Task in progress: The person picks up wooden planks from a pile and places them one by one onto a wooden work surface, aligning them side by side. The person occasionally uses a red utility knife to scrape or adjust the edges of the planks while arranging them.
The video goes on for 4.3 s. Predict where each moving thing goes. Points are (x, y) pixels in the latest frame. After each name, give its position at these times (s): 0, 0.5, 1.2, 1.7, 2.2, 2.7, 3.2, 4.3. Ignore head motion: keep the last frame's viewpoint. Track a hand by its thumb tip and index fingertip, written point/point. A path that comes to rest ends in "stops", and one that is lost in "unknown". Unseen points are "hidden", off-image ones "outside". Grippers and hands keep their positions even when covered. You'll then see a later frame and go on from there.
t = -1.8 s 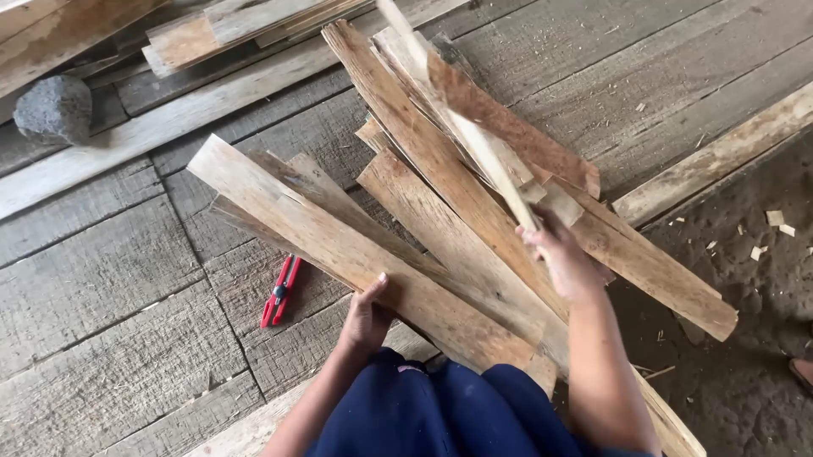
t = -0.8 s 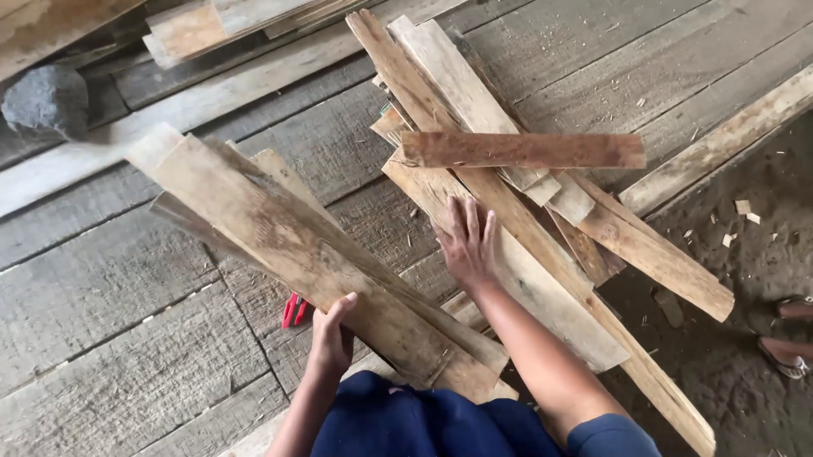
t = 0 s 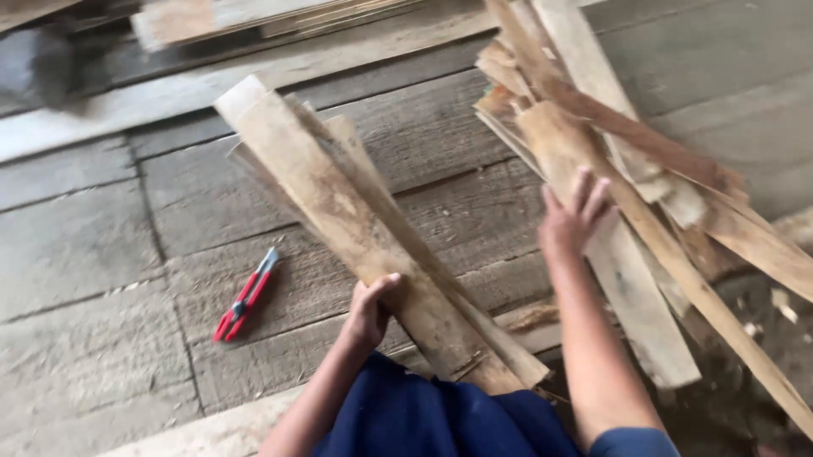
bundle of thin wooden planks: (375, 241) (192, 289) outside outside stops
tan plank with dark brown patch: (368, 244) (227, 282) (29, 340) (6, 352) (1, 198) (8, 184) outside outside
loose pile of wooden planks: (635, 209) (484, 147) hidden hidden hidden hidden hidden hidden
left hand: (399, 276)/(397, 265) (288, 302)/(291, 284) (25, 397)/(56, 392) outside outside outside outside outside
right hand: (550, 207)/(543, 191) (331, 325)/(321, 256) (123, 367)/(65, 320) (140, 337)/(110, 286) (128, 207)/(102, 156) (100, 194)/(93, 149) (137, 176)/(131, 150) (109, 369)/(60, 324)

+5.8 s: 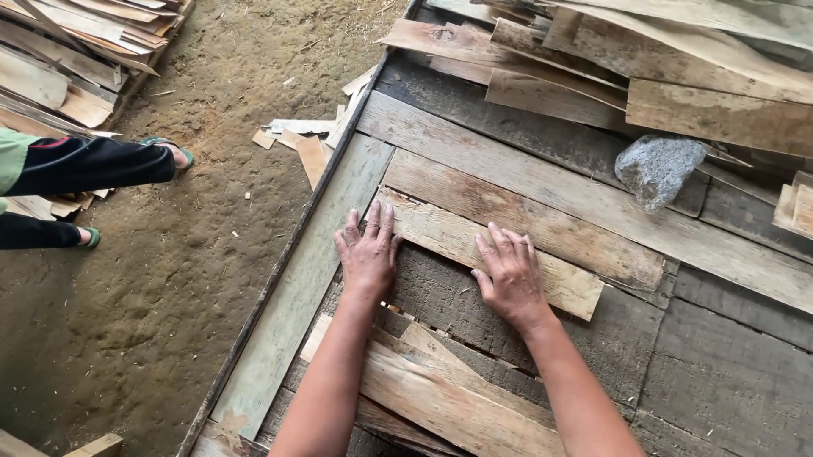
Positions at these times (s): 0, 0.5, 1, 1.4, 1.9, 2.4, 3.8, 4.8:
long pinkish-tan plank: (445, 404) (445, 404) (445, 404) (445, 404) (445, 404) (445, 404) (510, 445) (537, 330)
left hand: (402, 240)/(391, 211) (400, 239)/(389, 210) (407, 242)/(388, 213) (408, 240)/(389, 210) (379, 242)/(368, 214) (382, 234)/(375, 221) (428, 286)/(428, 259) (422, 297)/(409, 260)
right hand: (474, 272)/(478, 240) (538, 289)/(544, 267) (552, 311)/(569, 295) (563, 314)/(580, 295) (549, 323)/(568, 295) (540, 302)/(550, 279) outside/(500, 400) (527, 347)/(528, 297)

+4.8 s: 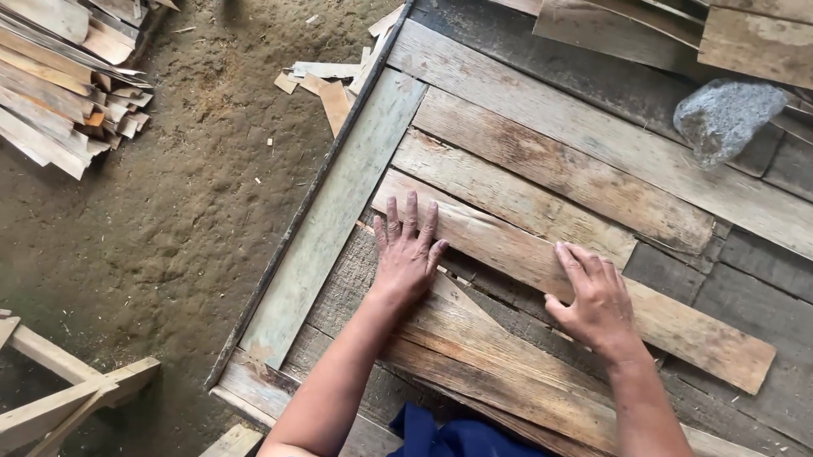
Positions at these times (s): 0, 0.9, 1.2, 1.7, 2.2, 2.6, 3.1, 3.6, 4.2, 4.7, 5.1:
bundle of thin wooden planks: (508, 381) (508, 381) (508, 381) (508, 381) (508, 381) (508, 381) (556, 399) (540, 404) (511, 440) stops
long pinkish-tan plank: (569, 279) (563, 275) (560, 271) (549, 263) (552, 265) (555, 268) (563, 275) stops
orange plank with dark streaks: (521, 381) (521, 381) (521, 381) (521, 381) (521, 381) (521, 381) (565, 395) (560, 404) (525, 436) (553, 344) (536, 313)
left hand: (448, 242)/(437, 204) (441, 234)/(431, 197) (443, 236)/(432, 200) (444, 235)/(432, 200) (443, 236)/(431, 200) (444, 236)/(432, 201) (442, 234)/(429, 198) (401, 286)/(394, 268) (377, 347)/(373, 329) (390, 296)/(371, 262) (423, 274)/(405, 236)
right hand: (552, 299)/(559, 249) (549, 299)/(557, 249) (548, 297)/(556, 248) (548, 296)/(557, 256) (547, 295)/(556, 256) (549, 296)/(557, 257) (512, 375)/(522, 324) (502, 387)/(514, 350) outside/(518, 431) (542, 374)/(555, 333) (521, 333)/(529, 289)

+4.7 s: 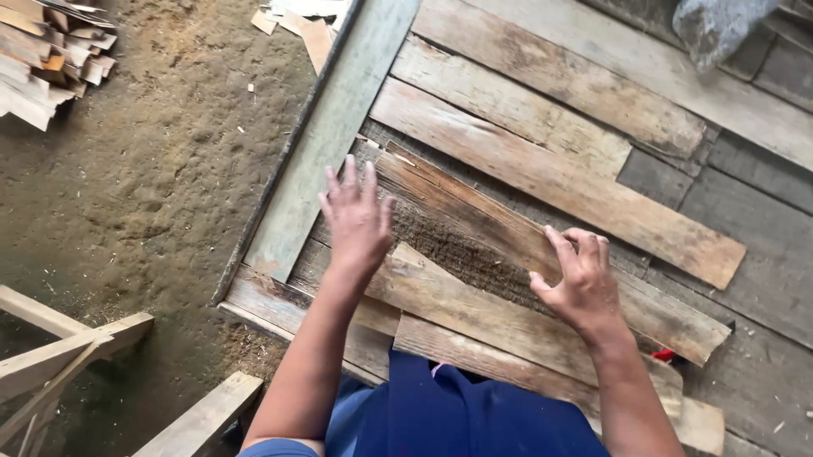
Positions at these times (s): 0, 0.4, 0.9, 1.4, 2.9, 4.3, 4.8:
orange plank with dark streaks: (546, 251) (530, 224) (530, 221) (534, 226) (503, 209) (516, 223) (521, 223)
left hand: (392, 200)/(372, 167) (422, 184)/(403, 147) (424, 180)/(406, 141) (424, 180)/(409, 142) (428, 174)/(412, 133) (423, 185)/(414, 148) (424, 184)/(414, 146)
right hand: (537, 275)/(550, 232) (516, 242)/(525, 196) (515, 238)/(522, 193) (515, 239)/(517, 195) (510, 235)/(509, 205) (533, 259)/(540, 231) (534, 259)/(543, 229)

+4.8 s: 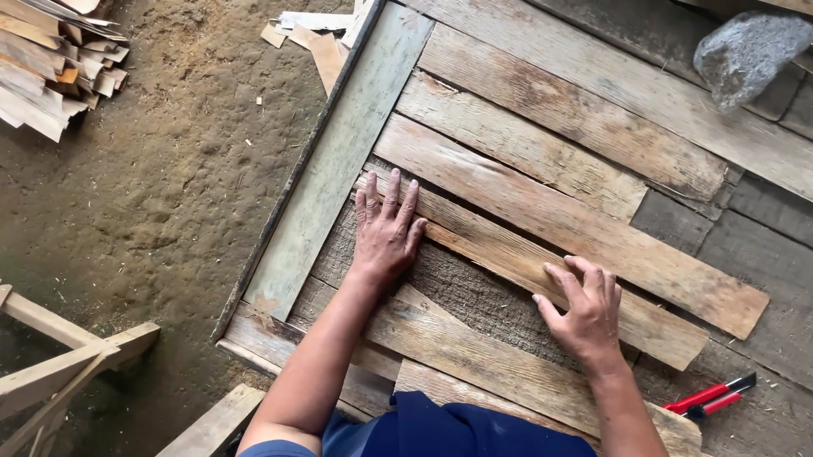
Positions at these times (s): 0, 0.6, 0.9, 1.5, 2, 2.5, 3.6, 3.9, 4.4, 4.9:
orange plank with dark streaks: (527, 263) (525, 260) (519, 255) (510, 247) (522, 254) stops
grey-brown grained plank: (521, 366) (521, 366) (521, 366) (521, 366) (521, 366) (532, 380) (506, 303) (507, 299) (498, 291) (489, 288)
left hand: (427, 222)/(417, 183) (423, 217)/(413, 181) (424, 217)/(414, 181) (426, 216)/(416, 179) (422, 216)/(409, 176) (383, 279)/(382, 249) (367, 246)/(352, 213) (380, 254)/(356, 215) stops
right hand: (540, 299)/(550, 270) (539, 295)/(548, 267) (537, 292)/(545, 266) (540, 287)/(545, 262) (526, 344)/(526, 317) (516, 404)/(522, 347) (490, 322)/(502, 272) stops

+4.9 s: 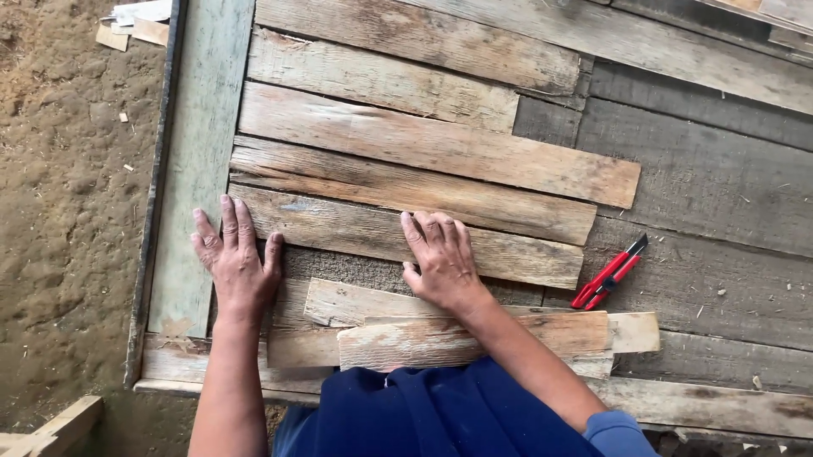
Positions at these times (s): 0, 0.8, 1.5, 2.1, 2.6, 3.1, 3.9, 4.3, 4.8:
bundle of thin wooden planks: (451, 336) (456, 329) (455, 318) (437, 351) (398, 342) (380, 360) (375, 359) (375, 357) (373, 369)
orange and white mottled plank: (473, 341) (470, 347) (481, 360) (459, 413) (412, 400) (370, 302) (349, 290) stops
left hand: (280, 236)/(241, 201) (351, 327)/(365, 323) (423, 378)/(417, 358) (447, 392)/(449, 368) (411, 402)/(403, 359) (383, 397)/(399, 387) (380, 399)/(409, 393) (383, 393)/(411, 418) (385, 408)/(398, 411)
right hand: (413, 267)/(404, 217) (476, 368)/(467, 309) (470, 368)/(465, 315) (478, 411)/(457, 345) (480, 418)/(455, 366) (412, 322)/(396, 281) (399, 313)/(381, 273) stops

